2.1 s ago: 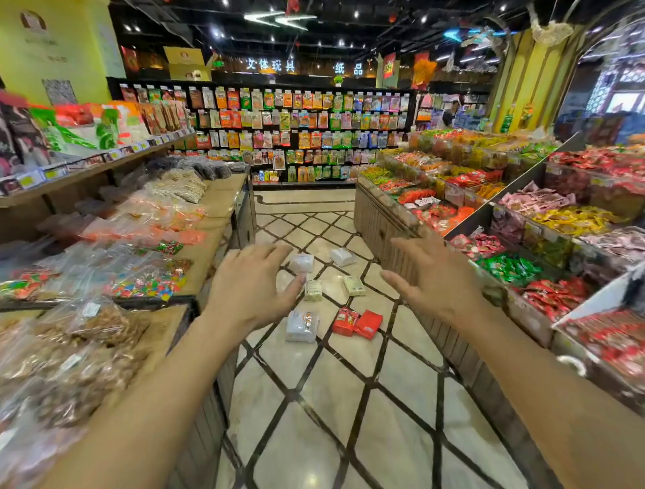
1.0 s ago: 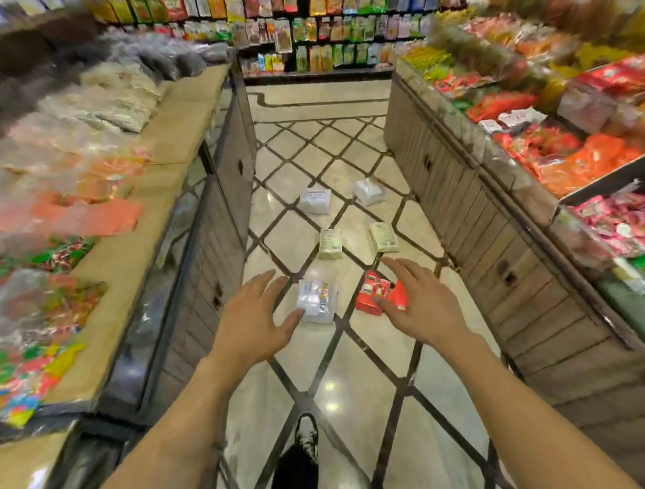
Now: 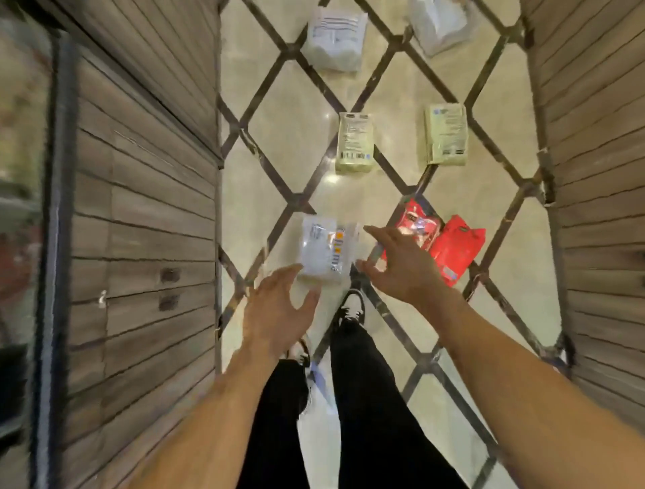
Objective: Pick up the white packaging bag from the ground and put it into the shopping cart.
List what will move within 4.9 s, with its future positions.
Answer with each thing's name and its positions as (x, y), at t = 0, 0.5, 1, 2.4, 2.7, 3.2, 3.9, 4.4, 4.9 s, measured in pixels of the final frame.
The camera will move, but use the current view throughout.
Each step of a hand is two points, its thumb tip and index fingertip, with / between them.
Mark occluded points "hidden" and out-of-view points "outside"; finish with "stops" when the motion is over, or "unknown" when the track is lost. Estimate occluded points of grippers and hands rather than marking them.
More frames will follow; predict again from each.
white packaging bag with orange logo: (328, 248) (328, 248) (320, 234) (368, 119) hidden hidden hidden hidden hidden
left hand: (317, 286)/(301, 262) (317, 266)/(307, 278) (314, 230)/(296, 240) (364, 66)/(325, 47) unknown
right hand: (356, 260)/(367, 226) (324, 237)/(331, 223) (315, 224)/(331, 202) (409, 78)/(446, 60) unknown

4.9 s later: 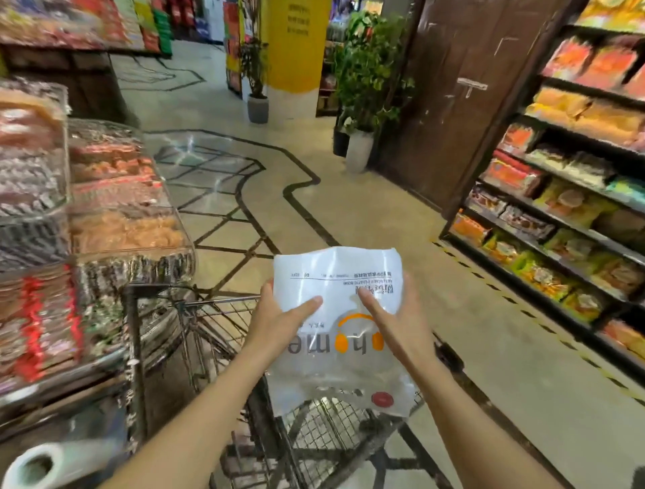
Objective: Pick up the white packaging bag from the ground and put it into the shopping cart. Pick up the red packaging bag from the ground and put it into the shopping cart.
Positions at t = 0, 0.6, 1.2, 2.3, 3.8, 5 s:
white packaging bag with orange logo: (340, 328) (308, 378) (302, 388) (268, 457) stops
left hand: (321, 300)/(292, 281) (299, 349)/(272, 354) (287, 367)/(262, 367) unknown
right hand: (361, 285)/(387, 269) (314, 336)/(329, 321) (303, 354)/(318, 342) outside unknown

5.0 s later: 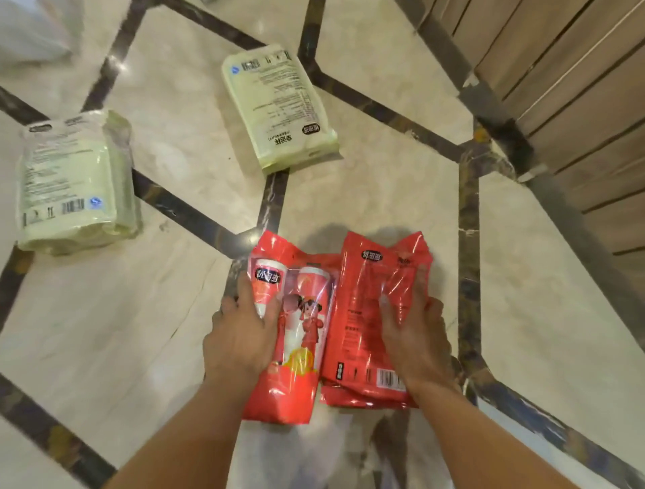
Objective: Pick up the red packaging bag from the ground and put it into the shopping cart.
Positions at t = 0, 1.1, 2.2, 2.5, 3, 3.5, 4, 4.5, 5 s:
red pack of paper cups with cartoon figures: (287, 328) (281, 311) hidden hidden hidden hidden hidden hidden hidden
red pack of paper cups with barcode: (376, 318) (395, 303) hidden hidden hidden hidden hidden hidden hidden
left hand: (278, 292)/(242, 270) (269, 266)/(238, 257) unknown
right hand: (383, 294)/(423, 262) (410, 262)/(443, 227) unknown

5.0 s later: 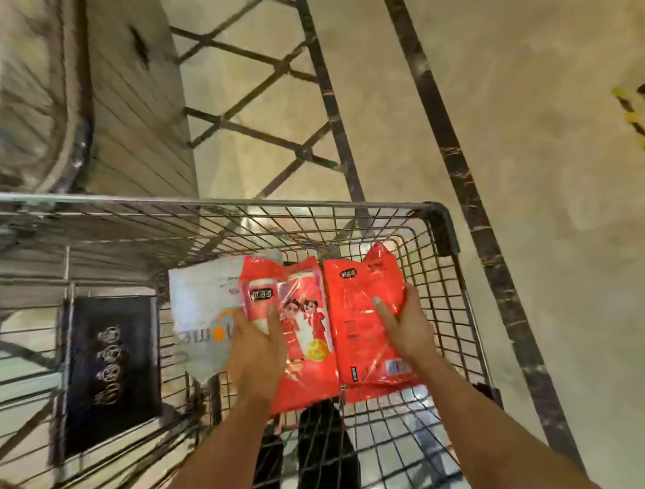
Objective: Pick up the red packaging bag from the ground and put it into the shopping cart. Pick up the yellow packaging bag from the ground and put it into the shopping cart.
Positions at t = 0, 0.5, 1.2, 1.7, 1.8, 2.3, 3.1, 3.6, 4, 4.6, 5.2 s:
red pack of paper cups with cartoon figures: (290, 331) (295, 333) (258, 390) stops
left hand: (271, 309)/(243, 315) (294, 317)/(260, 314) unknown
right hand: (375, 298)/(396, 285) (363, 306)/(394, 289) unknown

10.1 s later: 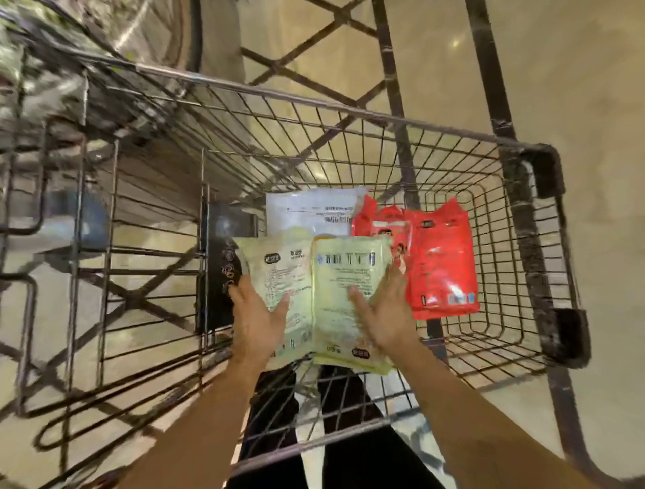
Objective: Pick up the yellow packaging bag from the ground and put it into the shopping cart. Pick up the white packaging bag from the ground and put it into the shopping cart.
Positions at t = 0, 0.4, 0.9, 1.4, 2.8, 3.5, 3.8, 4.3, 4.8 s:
pale yellow pack of cups: (352, 300) (341, 309) (341, 309) hidden hidden hidden hidden hidden hidden
left hand: (290, 300)/(248, 281) (276, 301)/(246, 286) unknown
right hand: (351, 287)/(392, 261) (347, 267)/(386, 233) unknown

